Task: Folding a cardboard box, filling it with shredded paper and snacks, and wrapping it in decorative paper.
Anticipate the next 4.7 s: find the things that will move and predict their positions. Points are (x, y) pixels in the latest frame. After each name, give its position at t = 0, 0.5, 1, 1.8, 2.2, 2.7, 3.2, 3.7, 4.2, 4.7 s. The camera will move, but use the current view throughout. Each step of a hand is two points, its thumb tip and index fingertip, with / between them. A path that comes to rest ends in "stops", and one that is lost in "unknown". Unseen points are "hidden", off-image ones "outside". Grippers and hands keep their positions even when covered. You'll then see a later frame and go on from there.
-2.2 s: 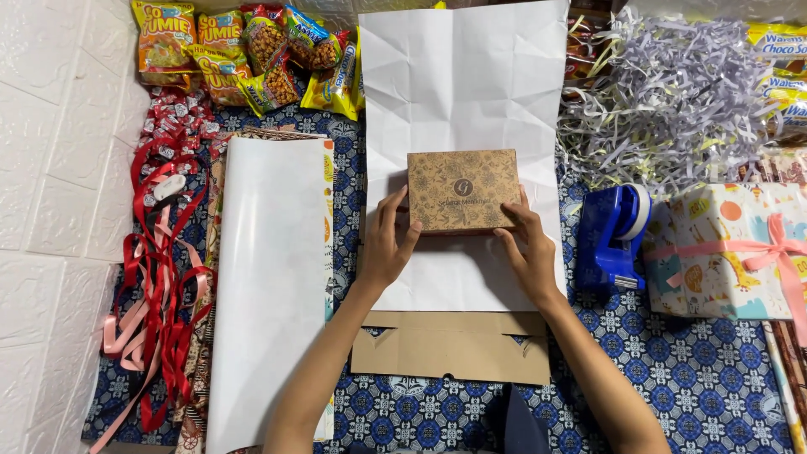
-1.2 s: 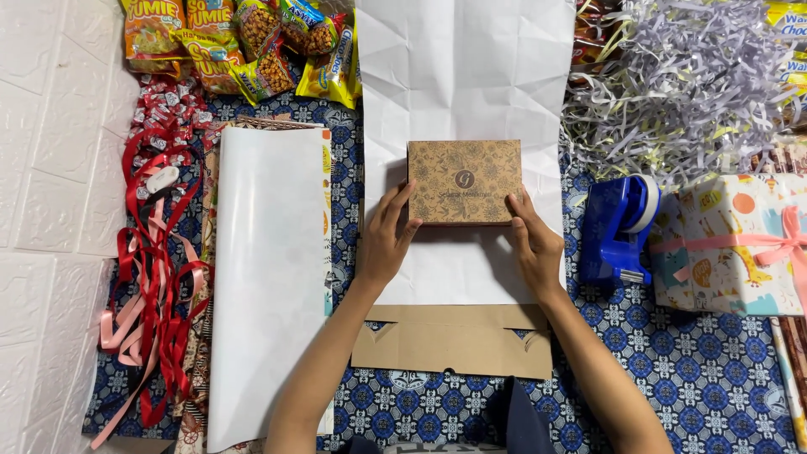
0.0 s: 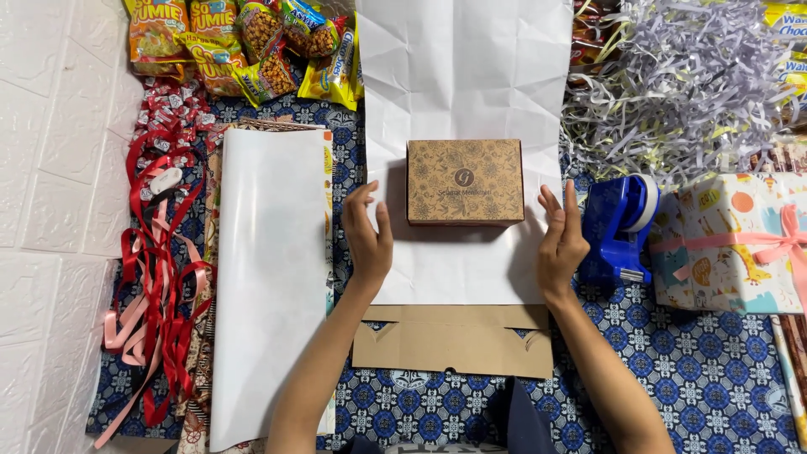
left hand: (382, 207)/(377, 181) (370, 205)/(369, 185) (373, 200)/(378, 185) (401, 214)/(401, 193) (405, 216)/(410, 190) (444, 230)/(456, 223) (468, 189)/(456, 195) (438, 190)/(442, 170) (370, 196)/(370, 208) (360, 193)/(345, 168)
right hand: (558, 213)/(567, 181) (544, 217)/(555, 191) (537, 222)/(541, 207) (505, 231)/(507, 202) (502, 250)/(514, 225) (453, 309)/(452, 296) (476, 212)/(478, 208) (466, 193)/(469, 181) (466, 190)/(474, 154) (465, 187)/(473, 153)

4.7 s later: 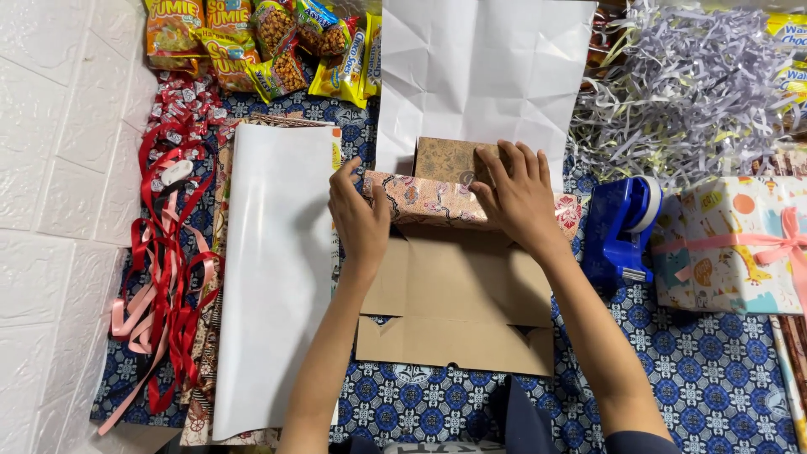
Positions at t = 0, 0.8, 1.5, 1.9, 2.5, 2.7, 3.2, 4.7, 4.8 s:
red and peach batik wrapping paper with white back: (478, 126) (474, 120) (464, 188) (471, 190) (467, 196) (470, 197) stops
left hand: (370, 186)/(357, 162) (468, 235)/(480, 196) (458, 232)/(479, 195) (456, 242)/(475, 215) (462, 257)/(461, 239) (445, 252)/(446, 239) (359, 200)/(357, 182) (478, 217)/(483, 186) (478, 220)/(483, 186)
right hand: (473, 183)/(481, 151) (487, 23)/outside (497, 144)/(497, 144) (479, 233)/(474, 239) (469, 244)/(468, 245) (472, 247)/(469, 245) (472, 248)/(470, 247) (484, 250)/(481, 233) (529, 217)/(526, 196)

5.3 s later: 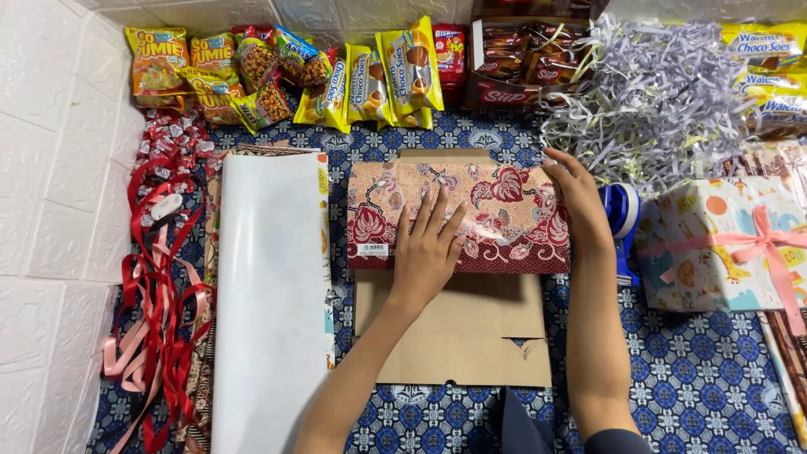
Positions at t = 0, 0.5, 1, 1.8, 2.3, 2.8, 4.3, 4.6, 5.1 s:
left hand: (465, 237)/(468, 202) (463, 235)/(464, 203) (431, 234)/(443, 223) (456, 267)/(458, 250) (465, 261)/(461, 247) (448, 280)/(450, 260) (408, 278)/(413, 278) (401, 272)/(395, 258) (378, 250)/(359, 258)
right hand: (553, 166)/(555, 149) (539, 184)/(544, 157) (470, 255)/(432, 228) (458, 251)/(425, 224) (458, 254)/(424, 223) (461, 255)/(427, 227) (460, 260)/(427, 229) stops

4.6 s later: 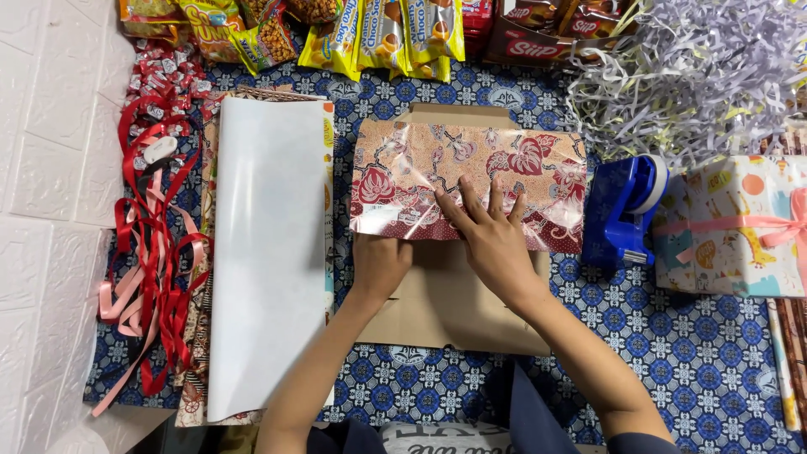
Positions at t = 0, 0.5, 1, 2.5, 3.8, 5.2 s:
left hand: (406, 234)/(400, 219) (383, 210)/(362, 217) (369, 211)/(339, 172) (456, 273)/(462, 262) (457, 242)/(457, 236) (378, 199)/(363, 208)
right hand: (465, 228)/(436, 193) (468, 229)/(439, 195) (435, 239)/(440, 199) (477, 236)/(449, 208) (500, 226)/(455, 200) (458, 243)/(450, 202)

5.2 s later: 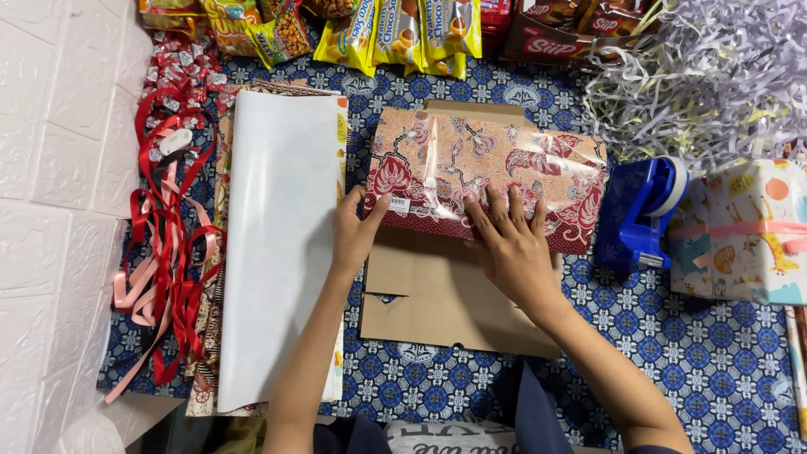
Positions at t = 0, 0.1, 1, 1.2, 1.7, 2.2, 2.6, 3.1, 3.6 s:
strip of clear adhesive tape: hidden hidden hidden hidden hidden hidden (658, 234) (664, 258) (646, 274)
left hand: (392, 195)/(377, 204) (389, 198)/(370, 204) (444, 206)/(469, 174) (444, 204)/(469, 173) (449, 199)/(468, 173) (441, 194)/(467, 172) (449, 197)/(470, 171) stops
right hand: (472, 241)/(466, 199) (463, 243)/(466, 199) (496, 209)/(484, 189) (521, 209)/(516, 185) (496, 218)/(496, 179) (653, 223)/(649, 214) (663, 241)/(651, 247) (666, 266)/(658, 278) (648, 280)/(641, 285)

